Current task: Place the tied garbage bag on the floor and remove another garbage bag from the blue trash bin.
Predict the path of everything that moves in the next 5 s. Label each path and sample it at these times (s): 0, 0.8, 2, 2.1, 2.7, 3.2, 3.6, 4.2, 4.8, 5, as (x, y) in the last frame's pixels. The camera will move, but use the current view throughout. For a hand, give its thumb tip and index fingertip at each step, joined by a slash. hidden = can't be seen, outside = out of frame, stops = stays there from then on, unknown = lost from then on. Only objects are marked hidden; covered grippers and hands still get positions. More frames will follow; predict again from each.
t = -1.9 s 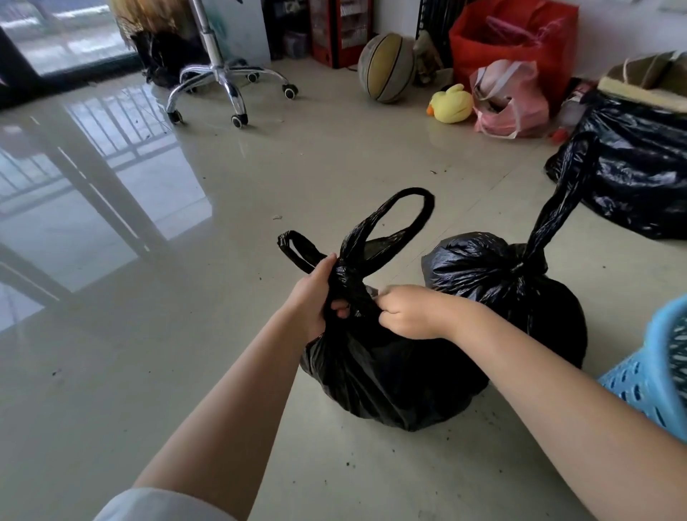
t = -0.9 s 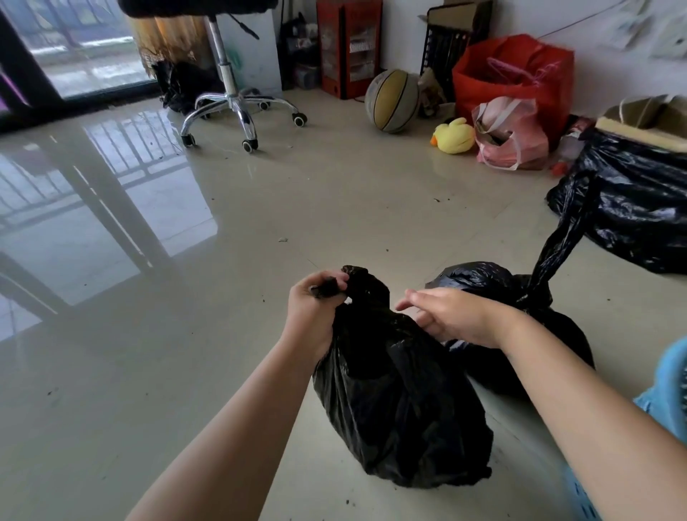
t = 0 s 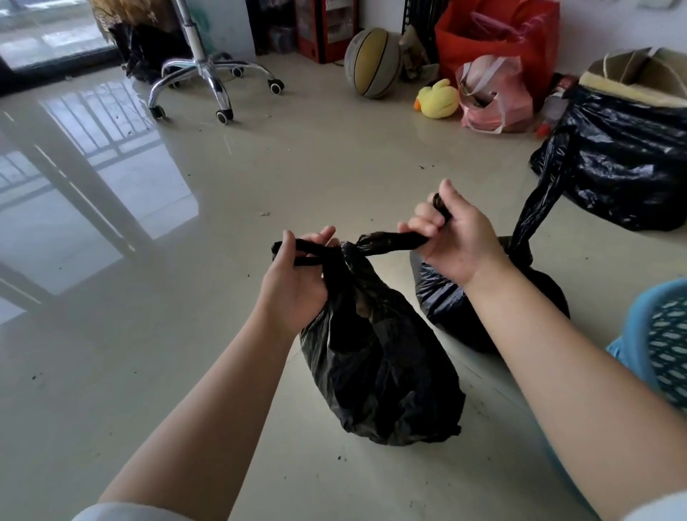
black garbage bag: (381, 360) (373, 377) (359, 409) (360, 406) (361, 414) (369, 348) (368, 336) (365, 412) (349, 402) (352, 397)
left hand: (292, 228)/(320, 249) (259, 295)/(260, 328) (379, 364)/(336, 320) (382, 361)/(329, 324) (376, 320)/(357, 347) (332, 295)/(342, 286) (350, 322)/(351, 312) (351, 327)/(351, 323) (333, 323)/(350, 314) (336, 318)/(353, 304)
right hand: (434, 182)/(431, 204) (407, 338)/(446, 344) (441, 287)/(435, 303) (436, 281)/(437, 297) (398, 315)/(378, 281) (397, 267)/(398, 271) (413, 324)/(419, 322) (386, 330)/(364, 330) (380, 334)/(362, 328) (380, 333)/(364, 325)

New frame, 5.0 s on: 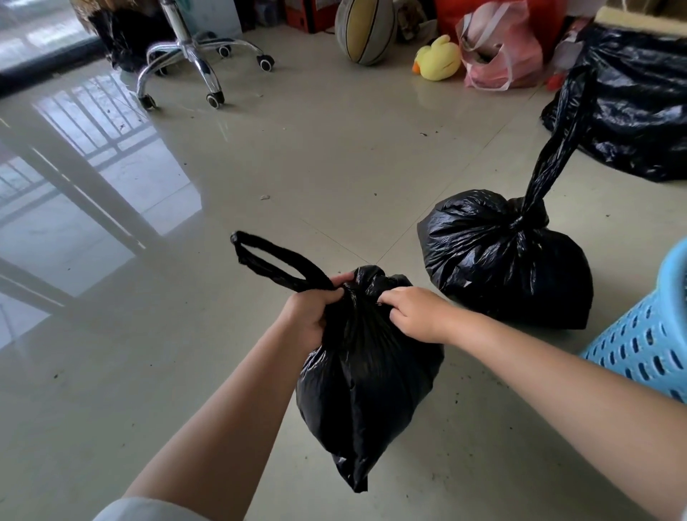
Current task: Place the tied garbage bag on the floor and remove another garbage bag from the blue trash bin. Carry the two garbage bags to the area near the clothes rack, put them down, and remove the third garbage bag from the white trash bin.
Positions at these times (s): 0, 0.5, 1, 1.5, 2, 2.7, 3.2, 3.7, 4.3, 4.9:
black garbage bag: (365, 376) (361, 381) (369, 384) (365, 384) (359, 383) (396, 338) (406, 317) hidden hidden hidden
black garbage bag: (508, 259) (508, 259) (508, 259) (508, 259) (508, 259) (517, 249) (552, 202) hidden hidden hidden
left hand: (342, 297)/(359, 281) (350, 307)/(361, 298) (351, 309)/(355, 319) (280, 282)/(279, 316) (297, 294)/(282, 305) (415, 161)/(404, 177) (384, 140)/(379, 159) unknown
right hand: (390, 309)/(373, 302) (381, 330)/(376, 337) (370, 310)/(348, 303) (390, 308)/(388, 308) (394, 339)/(396, 334) (516, 136)/(568, 107) (509, 70)/(532, 78) unknown

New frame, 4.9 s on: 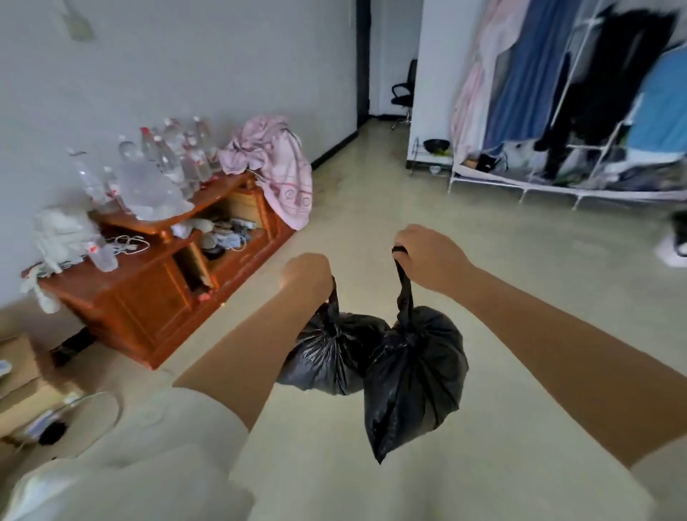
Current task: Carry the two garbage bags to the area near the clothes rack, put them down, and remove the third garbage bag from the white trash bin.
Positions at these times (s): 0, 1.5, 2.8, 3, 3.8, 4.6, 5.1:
black garbage bag: (331, 352) (546, 212) (597, 195) (594, 201) (570, 217) stops
black garbage bag: (414, 376) (610, 197) (634, 190) (625, 202) (610, 224) stops
left hand: (319, 273)/(315, 267) (587, 136)/(586, 137) (620, 146)/(616, 149) (612, 156)/(608, 160) (623, 175)/(620, 175) outside/(683, 176) outside
right hand: (395, 241)/(398, 247) (639, 132)/(640, 138) (657, 152)/(661, 150) (649, 165)/(650, 169) (642, 175)/(642, 175) outside outside

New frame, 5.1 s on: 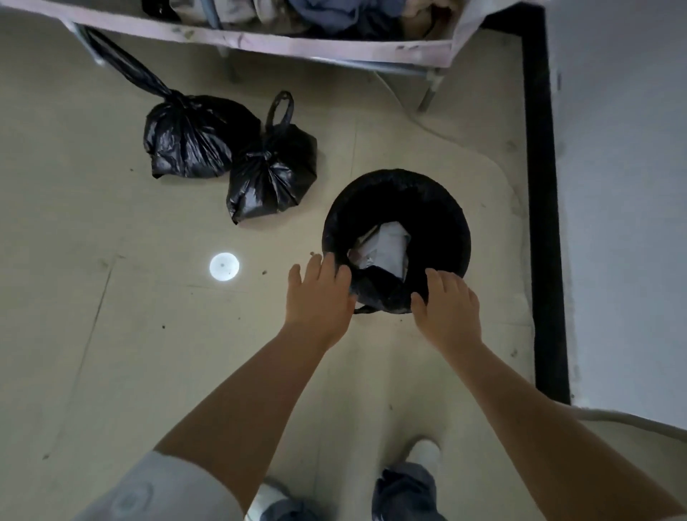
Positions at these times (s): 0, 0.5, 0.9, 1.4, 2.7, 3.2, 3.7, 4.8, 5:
black garbage bag: (396, 240) (396, 240) (391, 255) (388, 241) (401, 232) (403, 240) (399, 234) (272, 197) (212, 243)
left hand: (351, 288)/(342, 258) (382, 298)/(371, 282) (373, 290)/(369, 287) (412, 299)/(393, 281) (361, 226)/(361, 223) (371, 196)/(386, 201) (368, 232)/(358, 232) outside (57, 232)/(73, 232)
right hand: (416, 296)/(429, 271) (411, 302)/(424, 281) (424, 296)/(424, 295) (423, 256)/(424, 250) (476, 248)/(475, 258) (474, 227)/(466, 220) (462, 230)/(474, 243) outside (224, 175)/(210, 158)

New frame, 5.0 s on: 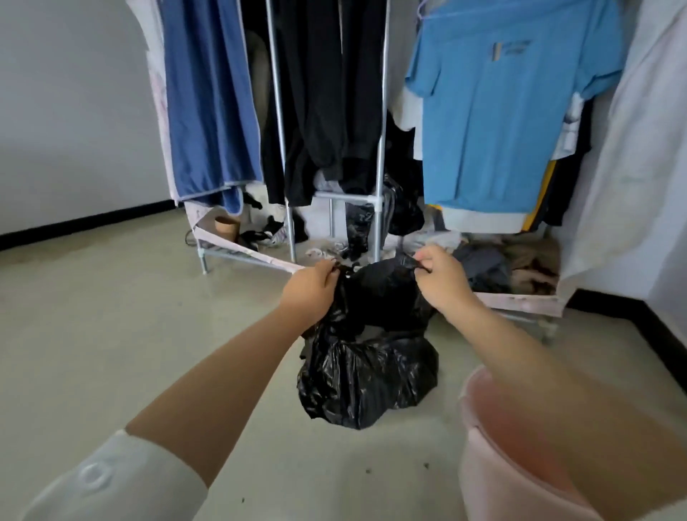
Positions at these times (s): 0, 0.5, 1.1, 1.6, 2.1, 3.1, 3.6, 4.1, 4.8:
black garbage bag: (368, 354) (291, 465) (298, 447) (291, 419) (268, 412) (279, 489) (274, 500) (269, 493) (270, 514)
left hand: (334, 266)/(330, 278) (248, 436)/(253, 425) (237, 382)/(248, 365) (175, 374)/(171, 382) (120, 354)/(132, 369) (245, 448)/(231, 423) (212, 435)/(212, 442) (193, 437)/(206, 430) (245, 441)/(248, 461)
right hand: (418, 268)/(411, 261) (375, 439)/(359, 445) (322, 361)/(319, 355) (324, 274)/(319, 279) (394, 284)/(386, 290) (294, 391)/(293, 376) (301, 380)/(298, 398) (303, 389)/(293, 397) (263, 444)/(281, 459)

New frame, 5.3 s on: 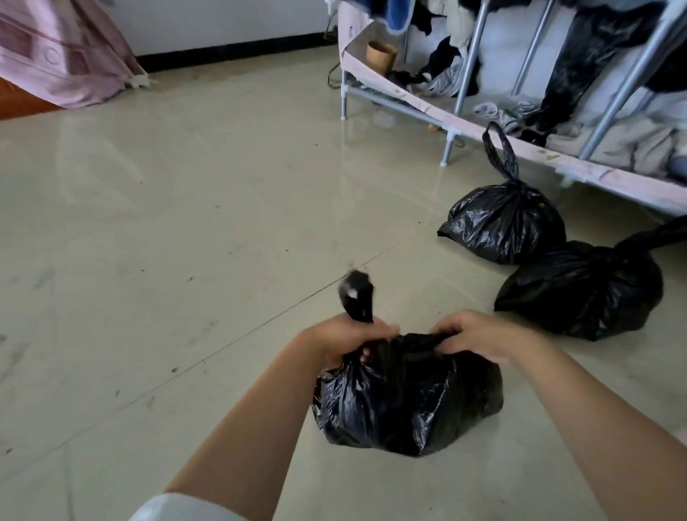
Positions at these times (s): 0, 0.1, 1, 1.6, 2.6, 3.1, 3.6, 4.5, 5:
black garbage bag: (406, 397) (407, 393) (409, 392) (417, 387) (403, 393) (378, 419) (382, 445) (422, 381) (387, 348)
left hand: (400, 329)/(389, 344) (396, 350)/(385, 345) (361, 317)/(366, 306) (330, 294)/(328, 331) (346, 321)/(349, 324) (391, 366)/(379, 346) (400, 353)/(378, 364) (378, 336)/(395, 331) (373, 330)/(368, 321)
right hand: (434, 357)/(423, 359) (429, 337)/(420, 341) (436, 262)/(414, 288) (474, 276)/(477, 304) (440, 369)/(451, 378) (451, 363)/(446, 369) (454, 291)/(445, 300) (413, 322)/(441, 349) (412, 353)/(428, 379)

